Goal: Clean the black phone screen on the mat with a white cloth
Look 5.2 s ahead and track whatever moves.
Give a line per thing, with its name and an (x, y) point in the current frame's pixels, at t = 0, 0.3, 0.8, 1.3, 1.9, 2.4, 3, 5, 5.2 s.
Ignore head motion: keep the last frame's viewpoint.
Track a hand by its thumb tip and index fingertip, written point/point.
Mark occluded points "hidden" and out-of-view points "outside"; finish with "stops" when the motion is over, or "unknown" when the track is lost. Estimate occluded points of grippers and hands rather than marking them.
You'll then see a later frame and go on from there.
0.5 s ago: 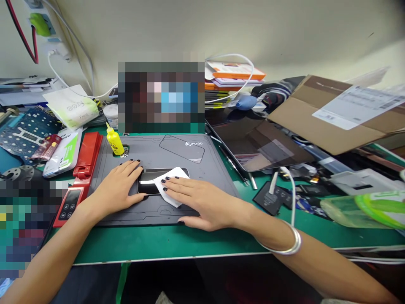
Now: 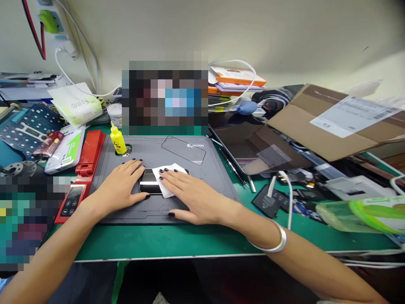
white cleaning cloth: (168, 179) (170, 179) (181, 178) (153, 178) (152, 176) (150, 177) (150, 181) (171, 186) (171, 186)
left hand: (146, 193)/(144, 170) (147, 193)/(145, 170) (144, 193)/(143, 171) (142, 194)/(143, 168) (144, 196)/(143, 167) (143, 200)/(143, 168) (140, 196)/(143, 169) (163, 207)/(167, 180) (152, 199)/(149, 173)
right hand: (168, 218)/(158, 185) (170, 215)/(160, 183) (181, 213)/(173, 180) (157, 227)/(144, 183) (152, 224)/(143, 180) (150, 223)/(140, 181) (150, 239)/(140, 191) unknown

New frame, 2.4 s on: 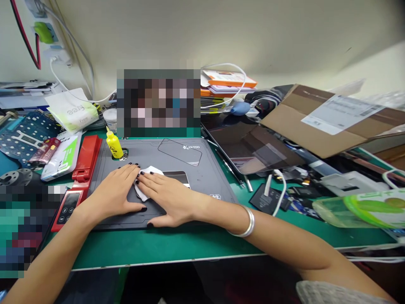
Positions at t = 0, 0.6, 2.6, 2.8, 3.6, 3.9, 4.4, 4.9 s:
white cleaning cloth: (147, 181) (147, 185) (168, 190) (168, 190) (153, 188) (153, 186) (151, 183) (174, 181)
left hand: (141, 205)/(141, 172) (139, 201)/(141, 173) (161, 211)/(164, 183) (150, 203)/(147, 176) (140, 199)/(138, 174) (143, 201)/(137, 173) (144, 190)/(138, 171) (142, 187)/(137, 166)
right hand: (148, 227)/(138, 185) (149, 244)/(138, 195) unknown

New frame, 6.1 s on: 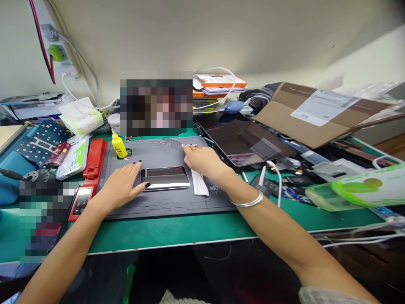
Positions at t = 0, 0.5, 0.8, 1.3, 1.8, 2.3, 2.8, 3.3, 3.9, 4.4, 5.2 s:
clear glass screen protector: (177, 148) (177, 146) (179, 147) (181, 150) (168, 165) (166, 174) stops
right hand: (189, 154)/(187, 151) (190, 153)/(188, 145) (187, 155)/(189, 144) (189, 158)/(191, 143) (184, 172)/(175, 157) (183, 184)/(172, 170) (183, 183)/(172, 174) (182, 185)/(173, 176) stops

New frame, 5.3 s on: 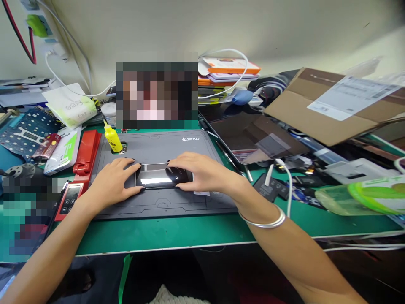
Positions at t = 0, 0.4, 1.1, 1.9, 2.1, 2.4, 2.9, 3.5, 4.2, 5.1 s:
left hand: (141, 185)/(140, 165) (141, 185)/(139, 165) (141, 185)/(139, 166) (140, 185)/(140, 165) (139, 185)/(139, 165) (140, 185)/(139, 165) (144, 184)/(141, 165) (160, 185)/(155, 168) (168, 186)/(163, 166) (148, 188)/(142, 167)
right hand: (179, 182)/(171, 174) (179, 181)/(170, 175) (179, 182)/(170, 173) (180, 186)/(169, 170) (184, 184)/(172, 167) (189, 182)/(175, 168) (185, 182)/(173, 166) (175, 184)/(171, 169) (177, 187)/(169, 170) (166, 195)/(161, 177)

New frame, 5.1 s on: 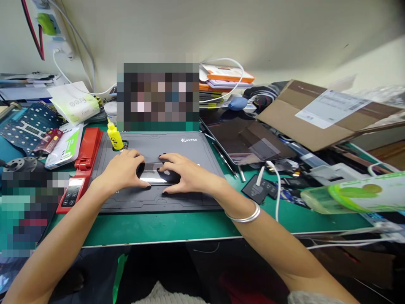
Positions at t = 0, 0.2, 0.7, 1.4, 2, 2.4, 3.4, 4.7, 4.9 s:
right hand: (165, 192)/(161, 174) (164, 191)/(161, 172) (166, 189)/(166, 174) (168, 193)/(167, 180) (177, 194)/(173, 184) (173, 196)/(168, 183) (157, 201)/(148, 181) (166, 182)/(166, 168) (161, 184)/(160, 168)

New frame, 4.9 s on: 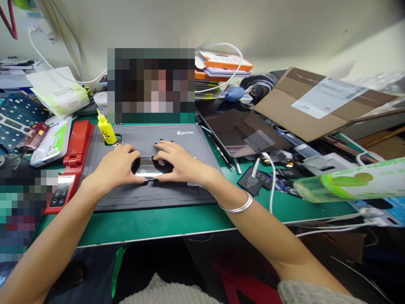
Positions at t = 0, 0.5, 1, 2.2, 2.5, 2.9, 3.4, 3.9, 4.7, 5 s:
white cleaning cloth: (194, 183) (194, 183) (194, 183) (190, 174) (192, 173) (192, 175) (178, 159) (170, 170) (147, 170) (145, 173)
right hand: (155, 179)/(154, 163) (163, 177)/(161, 163) (173, 159)/(171, 160) (192, 162)/(192, 165) (194, 161)/(193, 165) (196, 165)/(194, 169) (184, 150)/(179, 156) (171, 166)/(169, 172) (152, 189)/(144, 182) (150, 200)/(147, 186)

